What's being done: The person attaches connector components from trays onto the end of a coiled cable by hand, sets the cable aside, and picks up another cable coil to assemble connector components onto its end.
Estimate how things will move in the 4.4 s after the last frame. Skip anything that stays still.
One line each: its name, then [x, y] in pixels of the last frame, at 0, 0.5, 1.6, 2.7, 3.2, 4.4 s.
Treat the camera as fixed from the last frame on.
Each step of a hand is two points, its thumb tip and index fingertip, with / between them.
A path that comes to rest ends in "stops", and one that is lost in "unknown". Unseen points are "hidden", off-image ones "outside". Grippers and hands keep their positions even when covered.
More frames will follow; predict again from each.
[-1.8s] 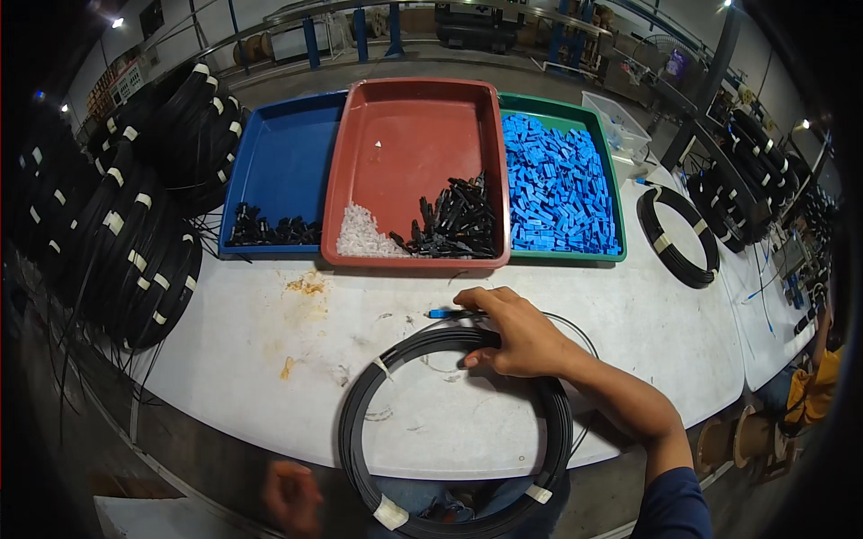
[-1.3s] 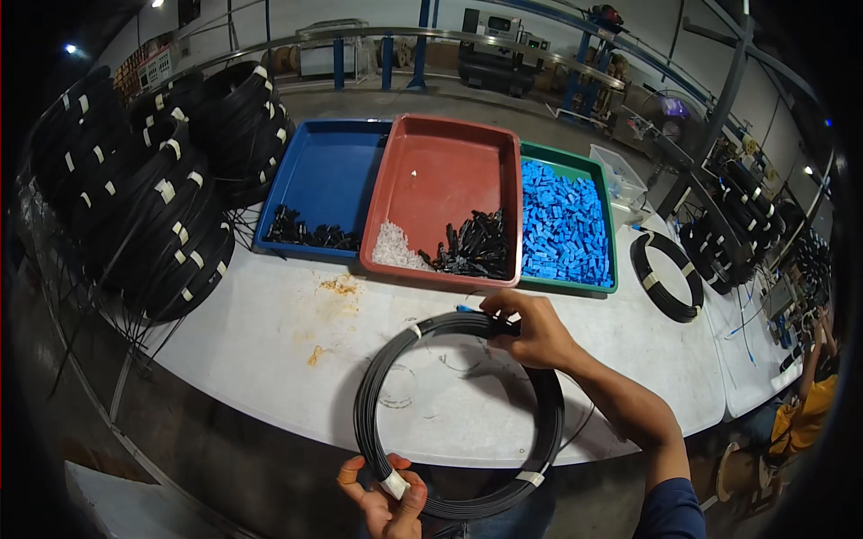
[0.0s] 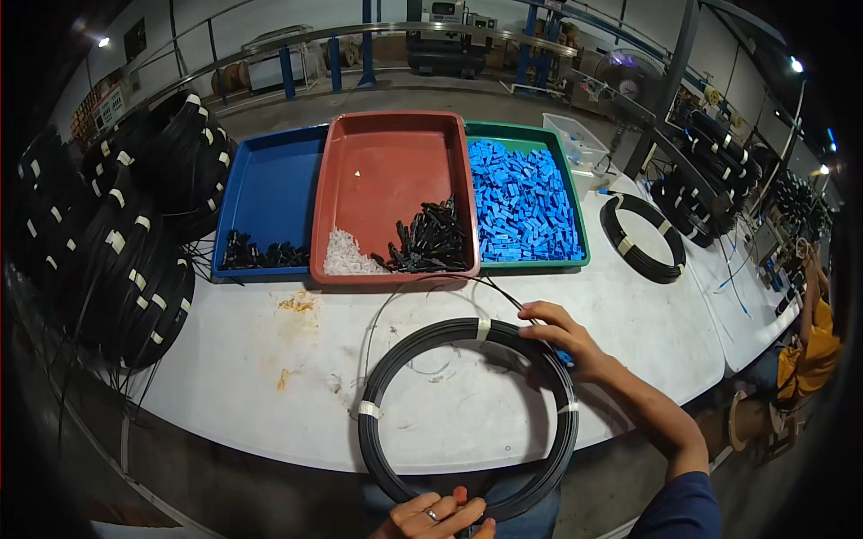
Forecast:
black cable coil with blue connectors: [468, 420] [486, 400] [469, 415] [516, 396] [578, 345] [665, 217]
left hand: [470, 504]/[490, 520] [485, 510]/[498, 511] [394, 334]/[395, 316] [377, 416]/[361, 363] [415, 420]/[399, 369] [596, 239]/[593, 209]
right hand: [529, 367]/[520, 331] [536, 308]/[535, 276] [514, 310]/[512, 287] [533, 417]/[555, 374] [568, 429]/[587, 390] [672, 265]/[676, 253]

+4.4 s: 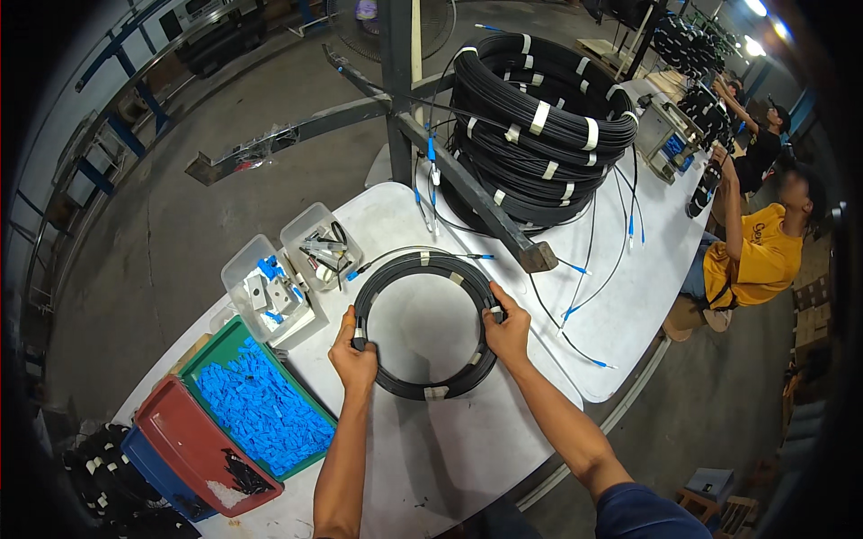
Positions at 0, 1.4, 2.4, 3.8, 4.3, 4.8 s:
left hand: [366, 346]/[349, 307] [365, 350]/[348, 306] [369, 345]/[339, 314] outside unknown
right hand: [485, 313]/[491, 286] [482, 316]/[488, 288] [477, 324]/[504, 286] [327, 519]/[328, 514] [125, 487]/[123, 474] [101, 457]/[84, 430]

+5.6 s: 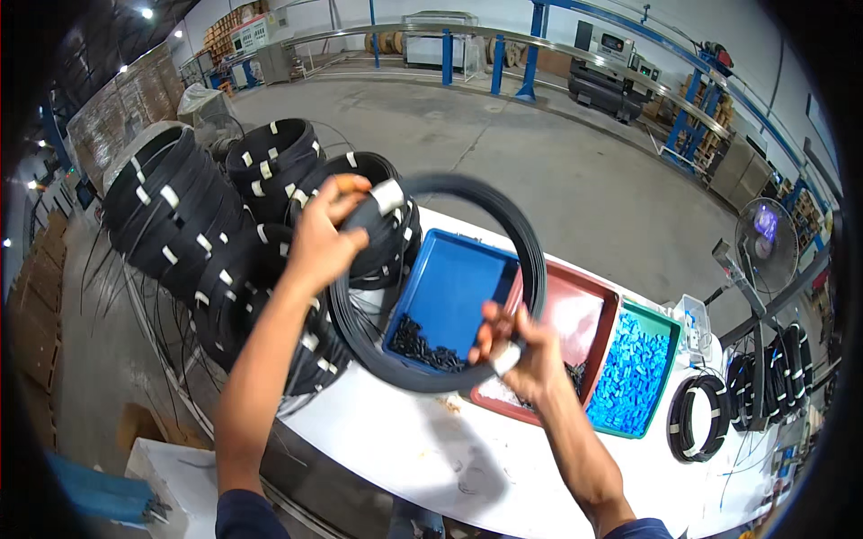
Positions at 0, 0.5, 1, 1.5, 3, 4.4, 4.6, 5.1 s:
black taped cable coil: [436, 283] [473, 494] [490, 483] [496, 486] [492, 494] [499, 501] stops
left hand: [364, 236]/[365, 188] [468, 447]/[479, 432] [524, 440]/[548, 433] [522, 475]/[538, 459] [454, 477]/[479, 463] [455, 458]/[460, 451] [465, 466]/[474, 461] [460, 454]/[458, 439]
right hand: [526, 308]/[497, 307] outside/[465, 534] [445, 520]/[445, 508] [446, 524]/[436, 515] [481, 424]/[480, 417] [489, 455]/[491, 449] [499, 443]/[498, 436] [539, 428]/[539, 417]

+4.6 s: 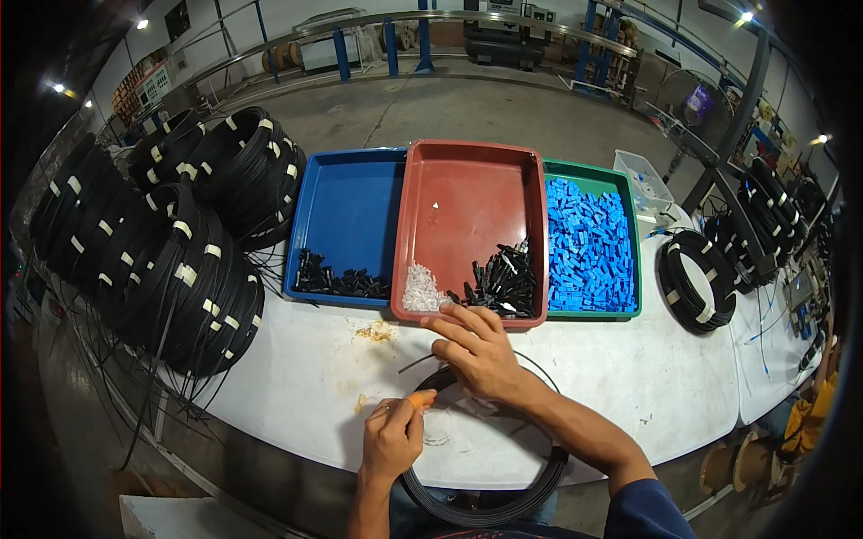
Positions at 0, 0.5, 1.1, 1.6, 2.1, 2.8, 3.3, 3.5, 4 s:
black taped cable coil: [481, 443] [482, 442] [472, 451] [470, 443] [466, 435] [464, 429] [467, 430] stops
small black connector part: hidden hidden hidden hidden hidden hidden [324, 271] [323, 268] [342, 264]
left hand: [415, 406]/[424, 396] [409, 396]/[400, 378] [422, 408]/[450, 368] [459, 388]/[476, 337] [315, 306]/[317, 298] [325, 273]/[328, 265] [328, 274]/[331, 266] [328, 274]/[328, 268] [343, 266]/[341, 254]
right hand: [447, 359]/[438, 348] [499, 335]/[492, 320] [503, 346]/[501, 339] [498, 330]/[494, 326] [484, 357]/[477, 352] [479, 360]/[475, 356] [469, 364]/[463, 358] [472, 358]/[466, 351] [509, 332]/[512, 329]

